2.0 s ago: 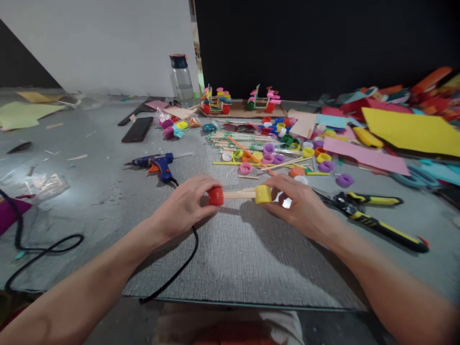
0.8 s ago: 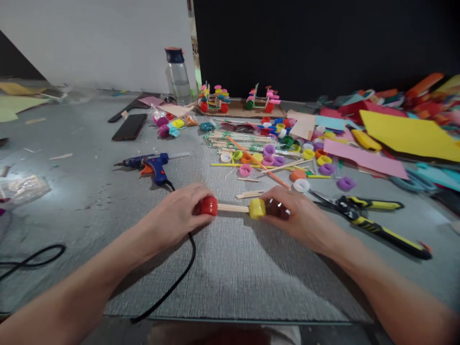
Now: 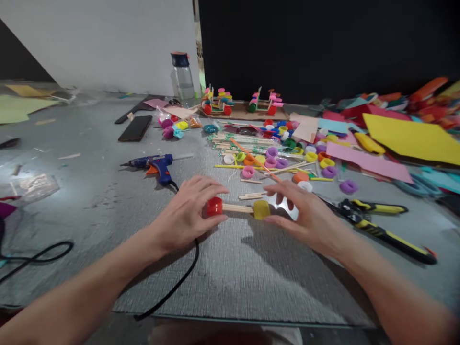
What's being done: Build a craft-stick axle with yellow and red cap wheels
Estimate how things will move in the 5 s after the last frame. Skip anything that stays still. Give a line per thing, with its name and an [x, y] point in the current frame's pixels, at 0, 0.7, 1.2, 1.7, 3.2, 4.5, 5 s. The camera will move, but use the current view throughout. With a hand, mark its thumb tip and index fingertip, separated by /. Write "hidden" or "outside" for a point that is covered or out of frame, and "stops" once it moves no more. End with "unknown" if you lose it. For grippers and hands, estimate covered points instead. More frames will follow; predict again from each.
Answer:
wooden stick axle with red cap wheel: [226, 207] [221, 210] [221, 210] [221, 210] [228, 196] [237, 221] [239, 221]
yellow cap wheel: [261, 210] [231, 249] [232, 252] [232, 252] [245, 248] [252, 228] [252, 227]
left hand: [226, 215]/[229, 195] [203, 192]/[215, 182] [218, 265]/[227, 193] [218, 213]/[231, 187] [240, 228]/[240, 230] [235, 218]/[233, 222] [232, 219]/[229, 227]
right hand: [268, 212]/[266, 192] [250, 264]/[239, 246] [254, 235]/[245, 228] [256, 230]/[245, 229] [260, 249]/[252, 255] [255, 239]/[248, 224] [256, 236]/[247, 222]

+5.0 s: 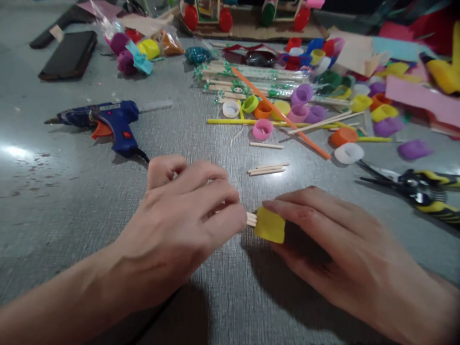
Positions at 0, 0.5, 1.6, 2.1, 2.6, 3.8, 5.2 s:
wooden stick axle with red cap wheel: [250, 219] [248, 217] [246, 217] [246, 216] [246, 216] [211, 216] [211, 214]
left hand: [237, 214]/[231, 222] [239, 215]/[234, 219] [239, 215]/[232, 217] [240, 215]/[233, 218] [239, 213]/[232, 219] [184, 218]/[188, 200] [237, 238]/[232, 204]
right hand: [277, 238]/[261, 215] [278, 239]/[263, 217] [280, 237]/[262, 216] [279, 235]/[261, 217] [277, 237]/[261, 219] [278, 228]/[267, 210] [279, 221]/[267, 203]

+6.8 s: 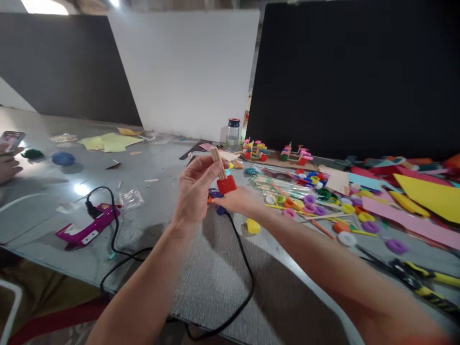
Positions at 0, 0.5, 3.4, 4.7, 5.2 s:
wooden stick axle with red cap wheel: [224, 174] [231, 181] [262, 221] stops
blue hot glue gun: [216, 196] [249, 180] hidden hidden hidden
left hand: [226, 160]/[224, 162] [235, 168]/[234, 170] [275, 216]/[280, 217] stops
right hand: [214, 195]/[218, 193] [256, 190]/[260, 198] unknown

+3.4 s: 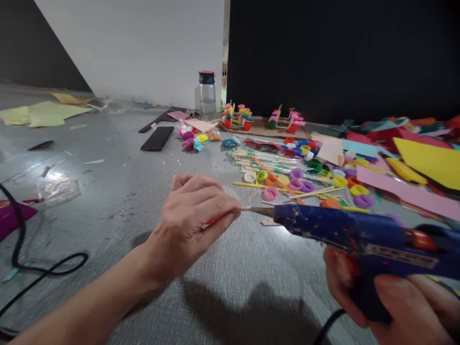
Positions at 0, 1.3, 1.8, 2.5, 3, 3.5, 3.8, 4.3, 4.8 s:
wooden stick axle with red cap wheel: [216, 219] [215, 219] [215, 216] [216, 219] [188, 208] [179, 222] [174, 219] stops
blue hot glue gun: hidden hidden hidden hidden hidden [273, 218] [277, 219] [278, 219] [214, 226]
left hand: [236, 210]/[243, 211] [237, 210]/[243, 212] [236, 211]/[243, 212] [227, 201]/[228, 204] [203, 182]/[202, 196] [202, 211]/[195, 218] [204, 210]/[194, 216] [198, 220]/[196, 219] [193, 218]/[193, 218]

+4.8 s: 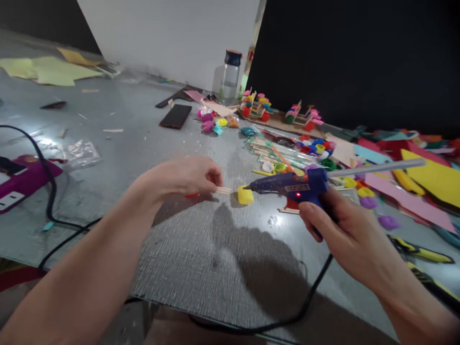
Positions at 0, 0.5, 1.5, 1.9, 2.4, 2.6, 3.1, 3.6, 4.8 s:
wooden stick axle with red cap wheel: [201, 194] [206, 196] [235, 205] [242, 211] stops
blue hot glue gun: [296, 186] [288, 184] [302, 188] [304, 189] [308, 191] [308, 195] stops
left hand: [220, 194]/[217, 195] [224, 197]/[222, 196] [246, 210]/[237, 211] [249, 214]/[243, 219] [249, 212]/[244, 217] [250, 213]/[244, 217] [247, 212]/[245, 217] [250, 214]/[244, 216] [252, 213]/[245, 215]
right hand: [301, 202]/[304, 215] [291, 200]/[303, 213] [308, 202]/[306, 213] [310, 202]/[310, 217] [314, 205]/[305, 211] [313, 210]/[302, 209] [313, 213]/[306, 214] [314, 211]/[308, 213] [316, 210]/[316, 222]

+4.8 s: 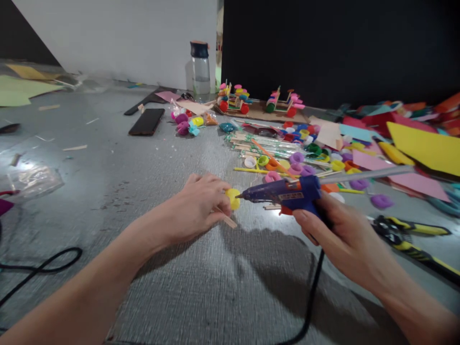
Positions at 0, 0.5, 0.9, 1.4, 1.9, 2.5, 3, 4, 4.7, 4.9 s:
wooden stick axle with red cap wheel: [226, 218] [203, 214] [201, 251] [215, 240] [254, 244] [239, 220] [241, 245] [238, 241] [227, 235] [231, 233]
yellow cap wheel: [234, 199] [237, 196] [242, 231] [252, 218] [292, 219] [323, 228] [298, 236] [287, 234] [271, 231] [274, 228]
blue hot glue gun: [289, 192] [280, 165] [233, 163] [192, 161] stops
left hand: [234, 219]/[227, 222] [227, 229]/[226, 237] [229, 274]/[229, 281] [239, 262]/[234, 259] [277, 262]/[274, 265] [266, 224]/[260, 221] [268, 241]/[261, 247] [261, 237]/[261, 243] [213, 264]/[206, 241] [223, 247]/[217, 239]
right hand: [296, 209]/[300, 220] [281, 166]/[277, 183] unknown

